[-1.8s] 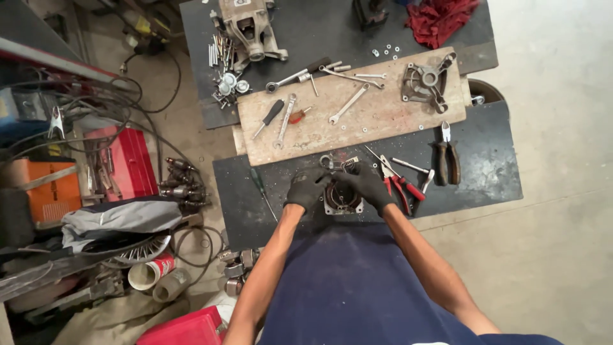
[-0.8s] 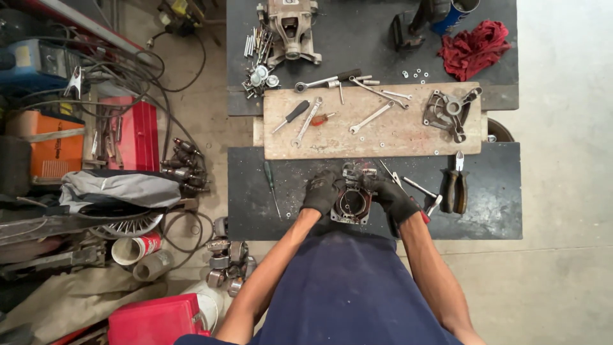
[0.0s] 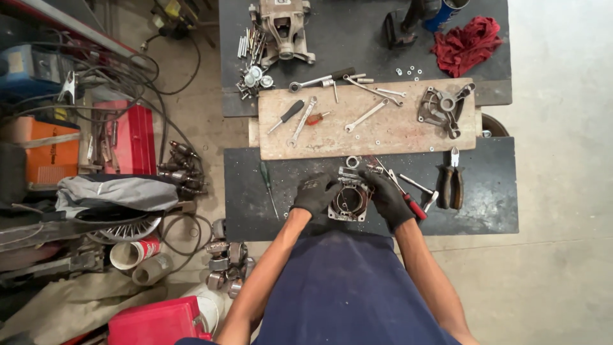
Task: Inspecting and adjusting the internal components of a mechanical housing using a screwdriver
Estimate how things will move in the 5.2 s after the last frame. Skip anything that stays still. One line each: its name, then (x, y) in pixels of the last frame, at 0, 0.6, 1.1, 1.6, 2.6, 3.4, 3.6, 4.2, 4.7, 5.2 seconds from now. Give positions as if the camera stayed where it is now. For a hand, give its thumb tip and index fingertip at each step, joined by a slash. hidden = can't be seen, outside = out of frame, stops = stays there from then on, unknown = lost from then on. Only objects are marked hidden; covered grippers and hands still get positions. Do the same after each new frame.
left hand: (341, 185)/(335, 182) (350, 172)/(356, 170) (364, 163)/(365, 159) (334, 185)/(330, 179) (350, 197)/(348, 191) (350, 184)/(342, 188) (350, 181)/(344, 182) (343, 169)/(339, 163) (359, 146)/(360, 142) (334, 174)/(336, 166)
right hand: (367, 167)/(364, 167) (348, 181)/(351, 178) (348, 179)/(349, 175) (350, 176)/(351, 178) (340, 176)/(345, 178) (350, 164)/(350, 167) (342, 172)/(347, 172) (350, 174)/(349, 176) (348, 191)/(353, 176) (344, 187)/(351, 179)

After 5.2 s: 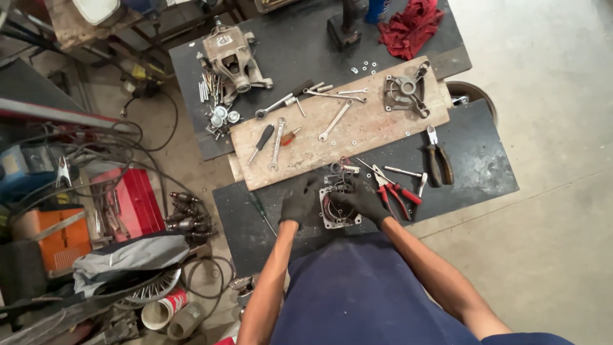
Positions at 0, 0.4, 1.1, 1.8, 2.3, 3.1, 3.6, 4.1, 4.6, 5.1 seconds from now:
long red-handled screwdriver: (392, 183) (392, 183) (392, 183) (392, 183) (392, 183) (392, 183) (391, 184) (399, 216) (385, 248) (386, 248)
left hand: (316, 186)/(316, 177) (333, 197)/(330, 193) (351, 172)/(335, 159) (340, 193)/(327, 193) (327, 202)/(323, 197) (345, 223)/(343, 230) (341, 226)/(338, 236) (347, 239)/(344, 234) (347, 229)/(344, 238) (322, 214)/(315, 200)
right hand: (329, 196)/(334, 186) (329, 196)/(330, 183) (350, 195)/(343, 178) (349, 189)/(345, 180) (361, 198)/(360, 190) (359, 228)/(361, 225) (397, 197)/(401, 190) (397, 223)/(398, 215) (388, 256)/(385, 245) (387, 255)/(383, 243)

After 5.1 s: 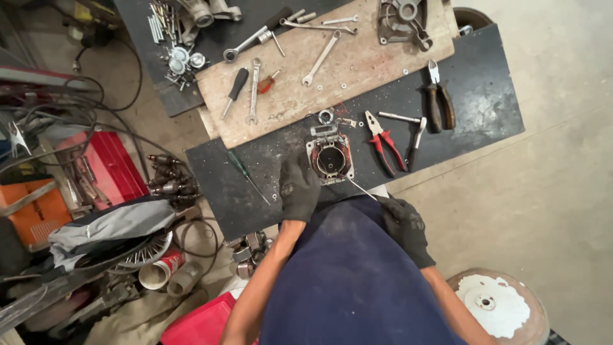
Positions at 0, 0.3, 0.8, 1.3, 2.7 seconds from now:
long red-handled screwdriver: (380, 202) (379, 201) (382, 191) (380, 183) (379, 193)
left hand: (310, 171)/(301, 156) (328, 135)/(309, 128) (320, 134)/(309, 132) (319, 132)/(310, 130) (349, 178)/(306, 156)
right hand: (382, 210)/(377, 197) (381, 213)/(376, 199) (384, 195)/(377, 185) (386, 186)/(375, 181) (384, 200)/(377, 191)

